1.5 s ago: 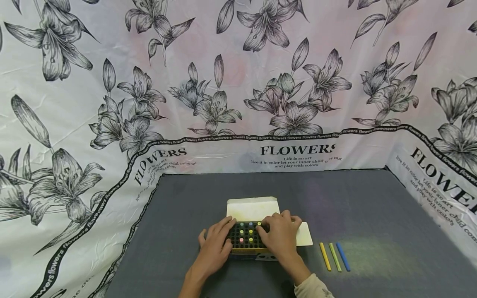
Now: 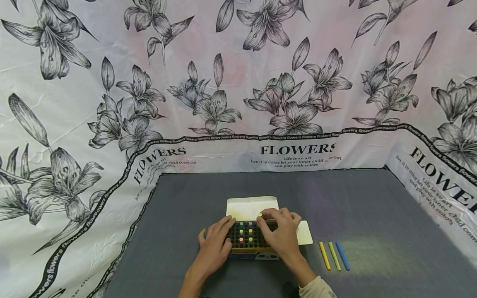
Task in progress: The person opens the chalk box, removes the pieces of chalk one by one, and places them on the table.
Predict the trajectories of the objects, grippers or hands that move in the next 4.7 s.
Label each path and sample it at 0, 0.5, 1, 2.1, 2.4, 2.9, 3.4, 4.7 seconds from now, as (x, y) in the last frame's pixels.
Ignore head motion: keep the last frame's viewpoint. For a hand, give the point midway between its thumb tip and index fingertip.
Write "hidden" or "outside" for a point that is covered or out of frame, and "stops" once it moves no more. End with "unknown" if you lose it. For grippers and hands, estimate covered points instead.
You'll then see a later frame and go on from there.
pale yellow-green chalk stick: (259, 217) (267, 221) (285, 222) (337, 231) (347, 234) (353, 250) (351, 256) (349, 256)
right hand: (262, 216) (271, 214) (287, 214) (341, 221) (349, 224) (351, 236) (346, 242) (343, 231)

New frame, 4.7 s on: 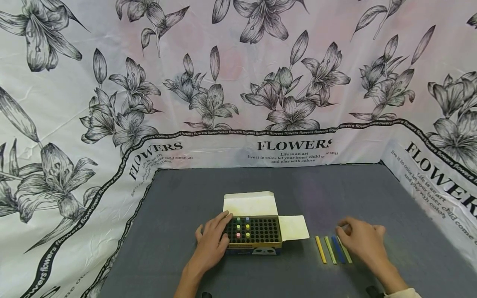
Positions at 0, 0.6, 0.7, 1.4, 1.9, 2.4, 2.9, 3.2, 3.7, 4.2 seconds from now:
right hand: (339, 226) (322, 217) (317, 217) (278, 215) (261, 223) (253, 232) stops

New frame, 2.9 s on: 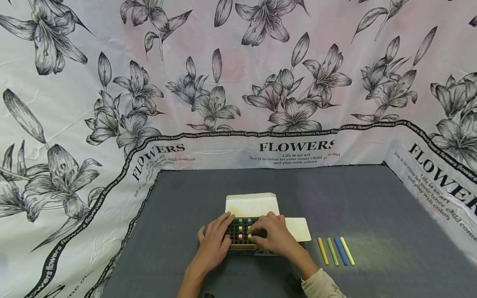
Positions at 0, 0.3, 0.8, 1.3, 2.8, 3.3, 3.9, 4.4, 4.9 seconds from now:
pale yellow-green chalk stick: (250, 236) (250, 236) (249, 235) (250, 234) (265, 220) (281, 215) (305, 215) (330, 222) (346, 232)
right hand: (253, 236) (253, 236) (252, 235) (253, 234) (270, 212) (284, 208) (308, 208) (333, 212) (345, 220)

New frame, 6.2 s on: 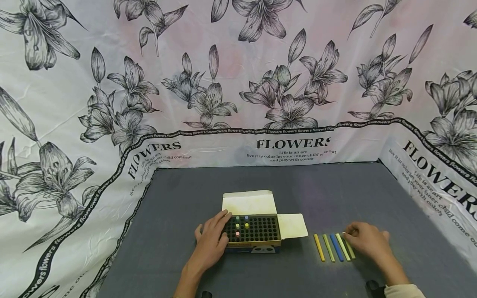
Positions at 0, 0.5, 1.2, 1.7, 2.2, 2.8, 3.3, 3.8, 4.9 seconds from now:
right hand: (345, 232) (340, 216) (315, 207) (290, 210) (269, 215) (252, 224) (250, 226) (250, 226) (251, 218)

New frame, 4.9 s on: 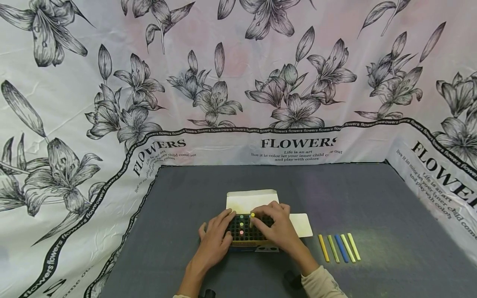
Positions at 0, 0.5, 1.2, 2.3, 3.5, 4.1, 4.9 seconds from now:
bright yellow chalk stick: (252, 219) (259, 216) (280, 214) (323, 215) (360, 238) (362, 247) (362, 247)
right hand: (255, 217) (263, 209) (282, 206) (325, 207) (356, 225) (357, 232) (356, 226)

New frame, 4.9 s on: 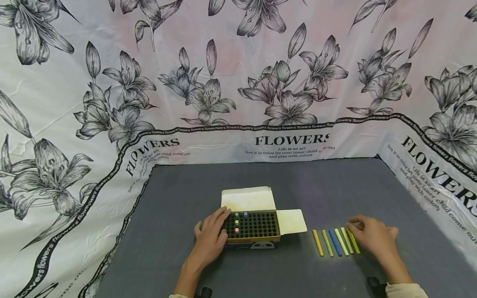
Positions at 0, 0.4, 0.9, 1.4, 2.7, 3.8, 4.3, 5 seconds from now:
right hand: (349, 220) (324, 201) (286, 204) (266, 209) (249, 214) (249, 211) (249, 211) (252, 207)

